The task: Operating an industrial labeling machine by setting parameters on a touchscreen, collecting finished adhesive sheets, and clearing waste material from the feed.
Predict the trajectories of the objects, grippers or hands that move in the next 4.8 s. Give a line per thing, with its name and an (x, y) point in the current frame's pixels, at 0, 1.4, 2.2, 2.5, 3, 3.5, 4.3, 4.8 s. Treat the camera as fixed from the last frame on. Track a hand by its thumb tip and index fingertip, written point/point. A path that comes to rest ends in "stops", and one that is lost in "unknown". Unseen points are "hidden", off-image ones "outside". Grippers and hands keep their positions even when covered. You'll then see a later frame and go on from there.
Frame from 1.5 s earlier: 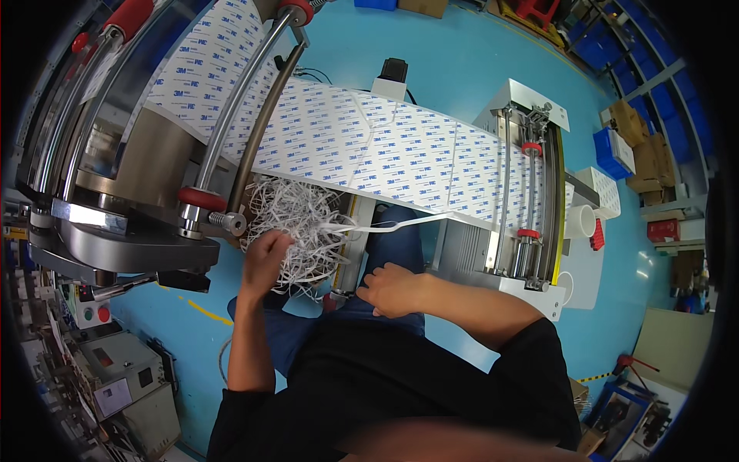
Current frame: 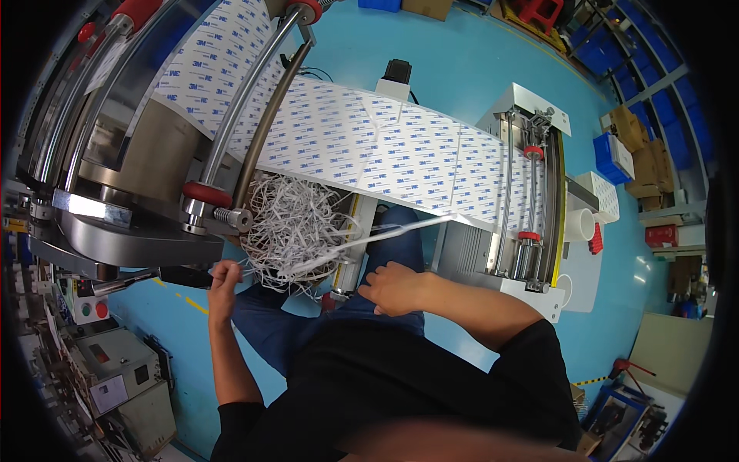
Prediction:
white waste edge strips: (335, 248) (320, 248) (321, 277) (377, 247) (403, 220) (362, 220) (364, 235) (357, 235)
cut 3M adhesive sheet: hidden hidden hidden hidden hidden (578, 222) (625, 231) (622, 229)
left hand: (235, 266)/(239, 271) (198, 287)/(206, 285) (205, 289)/(215, 290) (309, 225)/(310, 213) (325, 223)/(325, 232) (269, 254)/(270, 261) (262, 259)/(271, 266) (259, 267)/(265, 271)
right hand: (380, 312)/(372, 293) (378, 314)/(369, 294) (369, 317)/(360, 297) (381, 341)/(364, 313) (584, 225)/(577, 230) (585, 238)/(585, 234) (622, 280)/(624, 269) (624, 272)/(624, 252)

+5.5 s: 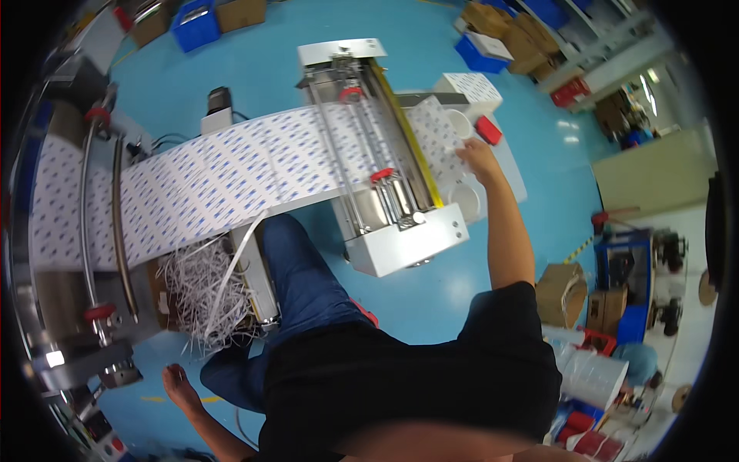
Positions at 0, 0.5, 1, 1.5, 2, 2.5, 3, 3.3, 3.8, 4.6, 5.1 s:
white waste edge strips: (223, 283) (222, 307) (207, 308) (221, 298) (216, 286) (198, 277) (200, 300) (189, 308) (195, 355) (184, 400) (197, 390)
left hand: (165, 369)/(171, 364) (153, 369)/(160, 370) (147, 376)/(154, 376) (146, 381)/(152, 379) (184, 286)/(169, 272) (170, 280)/(184, 284) (164, 327)/(168, 327) (158, 338)/(166, 334) (178, 369)/(184, 365) (169, 407)/(174, 402) (167, 401)/(166, 400)
right hand: (461, 152)/(462, 150) (430, 175)/(423, 162) (234, 382)/(227, 368) unknown

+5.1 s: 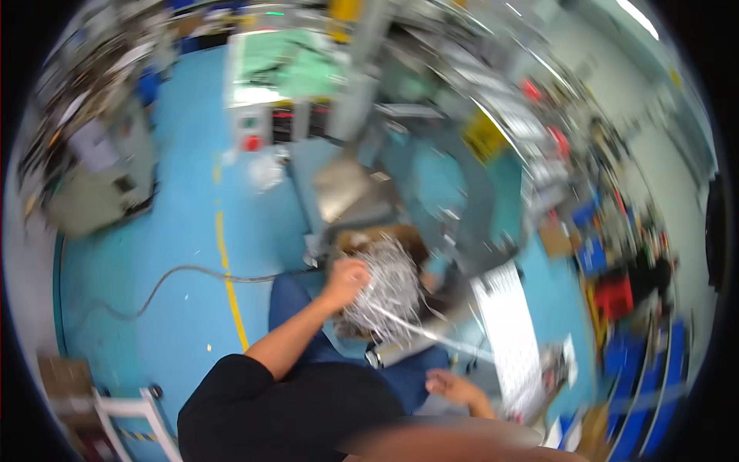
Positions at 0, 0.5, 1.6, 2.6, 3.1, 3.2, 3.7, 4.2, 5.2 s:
white waste edge strips: (416, 328) (440, 325) (408, 345) (486, 319) (468, 318) (470, 315) (473, 313) (466, 316) (451, 313)
left hand: (366, 279)/(364, 276) (394, 270)/(391, 274) (357, 259)/(354, 258) (462, 278)/(455, 285) (435, 273)/(430, 281) (434, 272)/(429, 280) (436, 272)/(431, 278) (425, 267)/(418, 274) (395, 253)/(395, 256)
right hand: (428, 389)/(427, 377) (460, 379)/(455, 364) (465, 368)/(464, 357) (459, 369)/(458, 358) stops

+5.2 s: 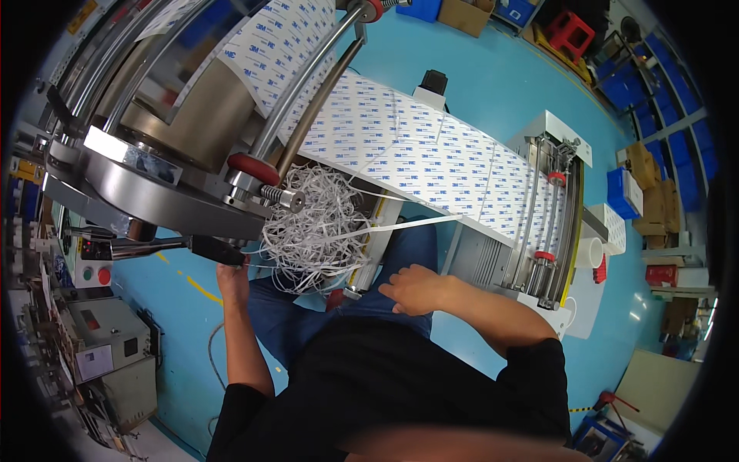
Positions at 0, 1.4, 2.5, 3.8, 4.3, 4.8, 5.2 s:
white waste edge strips: (352, 233) (394, 259) (368, 235) (364, 251) (349, 255) (399, 257) (419, 257)
left hand: (229, 251)/(232, 253) (324, 226)/(324, 220) (280, 230)/(281, 220) (271, 247)/(274, 250) (238, 268)/(240, 273) (248, 265)/(254, 268) (376, 205)/(376, 198)

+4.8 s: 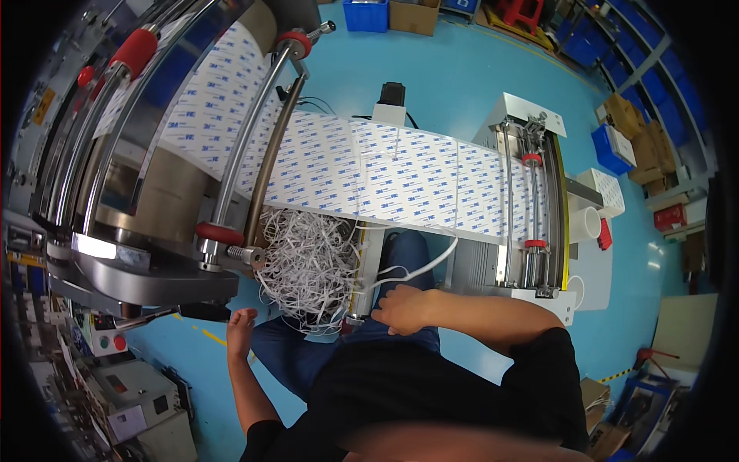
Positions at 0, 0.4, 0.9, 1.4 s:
white waste edge strips: (387, 281) (398, 282) (386, 266) (355, 250)
left hand: (243, 309)/(250, 311) (345, 239)/(347, 231) (311, 249)/(314, 255) (267, 281)/(275, 284)

